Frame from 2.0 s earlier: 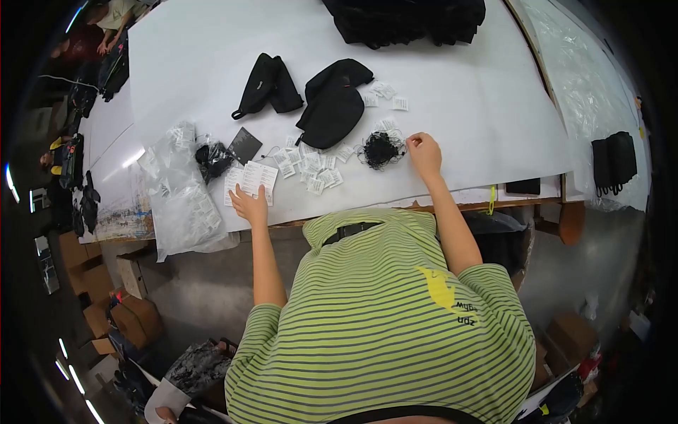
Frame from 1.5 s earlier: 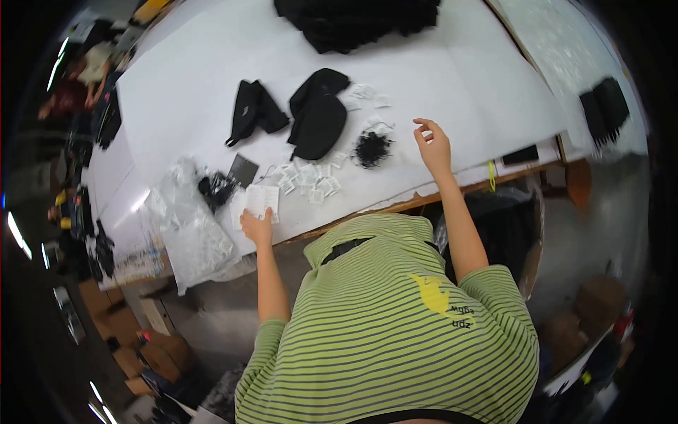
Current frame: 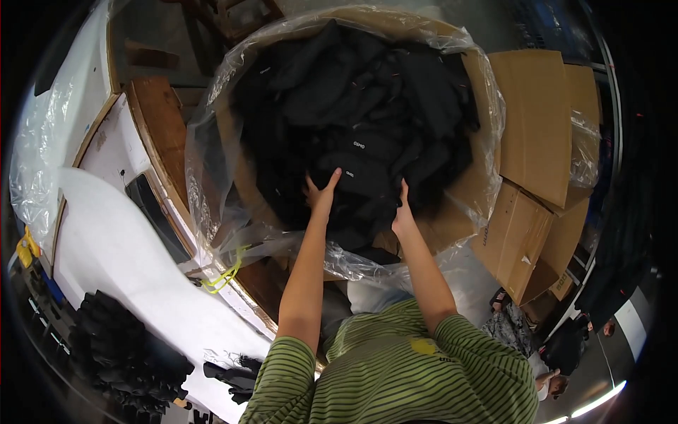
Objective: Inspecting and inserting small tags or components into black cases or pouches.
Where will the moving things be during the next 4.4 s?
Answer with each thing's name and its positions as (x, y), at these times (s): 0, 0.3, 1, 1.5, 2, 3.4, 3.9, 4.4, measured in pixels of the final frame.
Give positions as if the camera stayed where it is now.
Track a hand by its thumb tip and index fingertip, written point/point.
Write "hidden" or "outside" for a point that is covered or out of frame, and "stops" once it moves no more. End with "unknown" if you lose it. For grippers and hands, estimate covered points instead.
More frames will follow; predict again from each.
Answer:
bunch of black pouches: (360, 185) (361, 188) (422, 202) outside outside (252, 417) stops
black and white hang tag: hidden hidden hidden hidden hidden (319, 375) (319, 373) (328, 397)
left hand: (340, 171)/(304, 172) (355, 177)/(328, 168) (396, 204)/(350, 166) (283, 422)/(198, 372) outside (326, 376)/(324, 384) (327, 377)/(325, 381) (331, 404)/(323, 399)
right hand: (402, 179)/(387, 179) (376, 172)/(365, 168) (388, 217)/(388, 190) outside/(270, 397) outside (259, 342)/(256, 339) (259, 366)/(256, 363) (255, 376)/(253, 372)

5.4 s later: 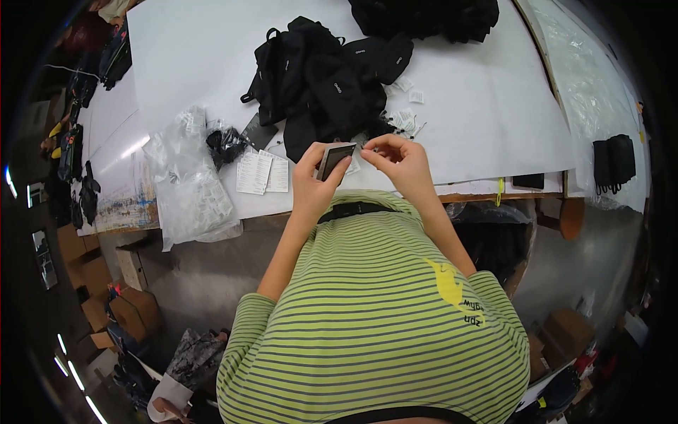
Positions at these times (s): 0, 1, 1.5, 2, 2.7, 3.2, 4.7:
black zippered pouch: (300, 136) (300, 136) (300, 136) (299, 135) (306, 166) (310, 161) (317, 187)
black and white hang tag: (336, 160) (354, 201) (350, 206) (370, 156) (354, 172) (345, 182) (338, 185)
black tag string: (361, 147) (361, 176) (346, 175) (385, 133) (329, 178) (337, 169) (323, 209)
left hand: (348, 160)/(345, 150) (356, 177)/(360, 181) (338, 171)/(339, 173) (314, 166)/(318, 155) (324, 182)/(323, 179) (329, 180)/(327, 171) (321, 209)/(317, 209)
right hand: (365, 153)/(366, 151) (366, 181)/(372, 176) (351, 177)/(354, 181) (386, 137)/(383, 140) (333, 183)/(333, 177) (346, 173)/(347, 168) (333, 213)/(330, 206)

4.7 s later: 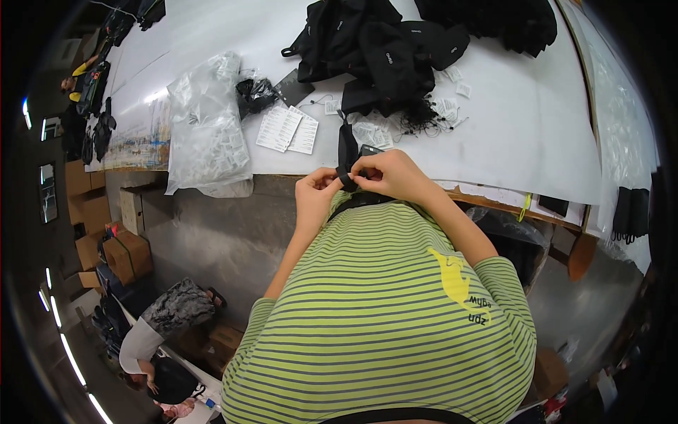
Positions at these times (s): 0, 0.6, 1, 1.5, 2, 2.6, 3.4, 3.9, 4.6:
black zippered pouch: (347, 152) (348, 158) (374, 162) (376, 159) (385, 169) (381, 194) (346, 201) (366, 205) (370, 185)
black and white hang tag: (370, 155) (370, 170) (385, 166) (387, 164) (399, 180) (419, 207) (424, 169) (462, 173) (380, 137)
black tag string: (347, 177) (362, 172) (387, 174) (388, 174) (389, 172) (422, 174) (435, 182) (498, 219) (445, 166)
left hand: (345, 177)/(341, 176) (324, 169)/(325, 166) (375, 178)/(375, 175) (382, 177)/(381, 180) (389, 175)/(386, 167) (374, 183)/(391, 178) (312, 203)/(306, 191) (324, 209)/(326, 194) (348, 197)/(338, 186)
right hand: (358, 183)/(357, 176) (394, 164)/(395, 157) (398, 169)/(396, 160) (393, 174)/(394, 165) (395, 177)/(397, 168) (439, 156)/(429, 144) (475, 169)/(464, 143) (531, 220)/(542, 196) (406, 171)/(393, 137)

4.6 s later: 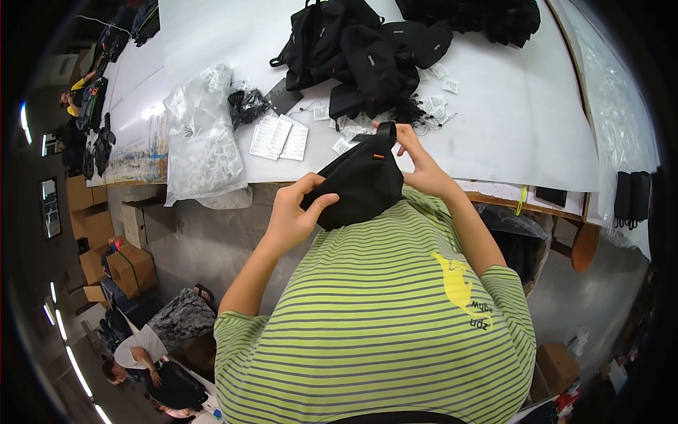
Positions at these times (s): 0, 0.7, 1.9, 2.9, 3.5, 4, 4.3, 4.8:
black zippered pouch: (357, 185) (346, 175) (365, 179) (374, 203) (342, 188) (373, 196) (373, 196) (379, 185)
black and white hang tag: (366, 138) (418, 174) hidden hidden (425, 166) (435, 114) (424, 117) (459, 104)
black tag string: (426, 159) (397, 138) hidden hidden (392, 143) (443, 146) (446, 147) (450, 148)
left hand: (335, 198)/(326, 188) (329, 180)/(324, 179) (354, 201)/(368, 189) (353, 211)/(362, 202) (321, 202)/(331, 198) (362, 214)/(355, 207) (364, 219)/(358, 207) (363, 204)/(354, 190)
right hand: (393, 170)/(378, 137) (421, 155)/(414, 148) (403, 193)/(403, 181) (406, 203)/(393, 186) (441, 191)/(439, 159) (442, 112)/(421, 120) (434, 110)/(414, 122) (468, 99)/(465, 118)

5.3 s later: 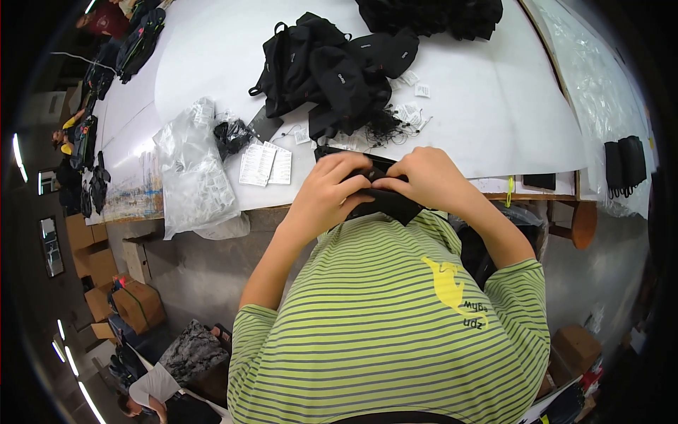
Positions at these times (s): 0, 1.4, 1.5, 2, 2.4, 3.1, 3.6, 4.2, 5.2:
black zippered pouch: (373, 189) (327, 138) (325, 140) (363, 163) (337, 142) (357, 150) (374, 190) (420, 103) (456, 89)
left hand: (368, 198)/(364, 184) (311, 151)/(329, 131) (314, 139)/(321, 125) (369, 148)/(368, 137) (333, 124)/(347, 123) (324, 157)/(321, 143) (335, 183)/(341, 176) (341, 155)/(338, 123) (262, 165)/(258, 163)
right hand: (381, 186)/(395, 180) (372, 166)/(377, 158) (379, 147)/(376, 146) (398, 97)/(394, 93) (369, 168)/(370, 162) (387, 165)/(372, 140) (415, 163)/(412, 157) (442, 138)/(444, 119) (429, 119)/(434, 120)

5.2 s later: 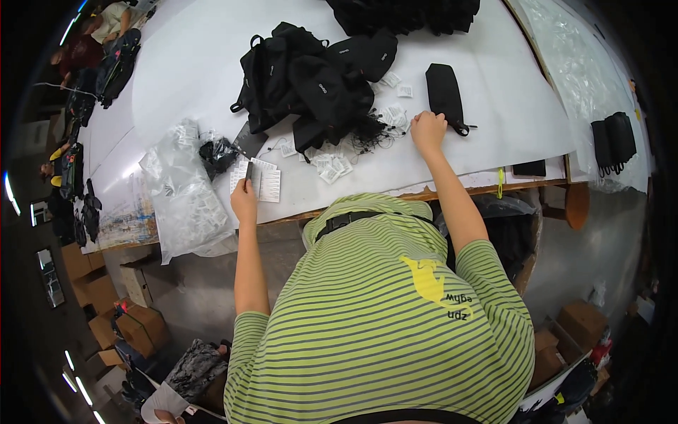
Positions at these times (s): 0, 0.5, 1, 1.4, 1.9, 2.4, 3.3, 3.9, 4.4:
black and white hang tag: (247, 173) (301, 189) (290, 182) (325, 186) (337, 194) (358, 207) (358, 174) (358, 150) (351, 160)
black tag string: (409, 125) (411, 111) (407, 99) (362, 158) (346, 170) (351, 177) (354, 166) (348, 163) (339, 167)
black zippered pouch: (314, 131) (314, 131) (314, 131) (314, 131) (314, 131) (314, 131) (330, 132) (326, 135) (321, 135)
left hand: (251, 182)/(247, 179) (302, 195)/(296, 191) (293, 185)/(289, 177) (315, 174)/(323, 158) (337, 184)/(333, 165) (346, 180)/(347, 175) (342, 169)/(349, 161) (320, 169)/(320, 167) (331, 168)/(331, 163)
right hand: (413, 119)/(419, 119) (422, 102)/(421, 104) (410, 96)/(409, 95) (360, 157)/(363, 155) (349, 176)/(353, 170) (356, 175)/(359, 179) (357, 171)/(356, 167) (378, 160)/(379, 150) (348, 186)/(350, 173)

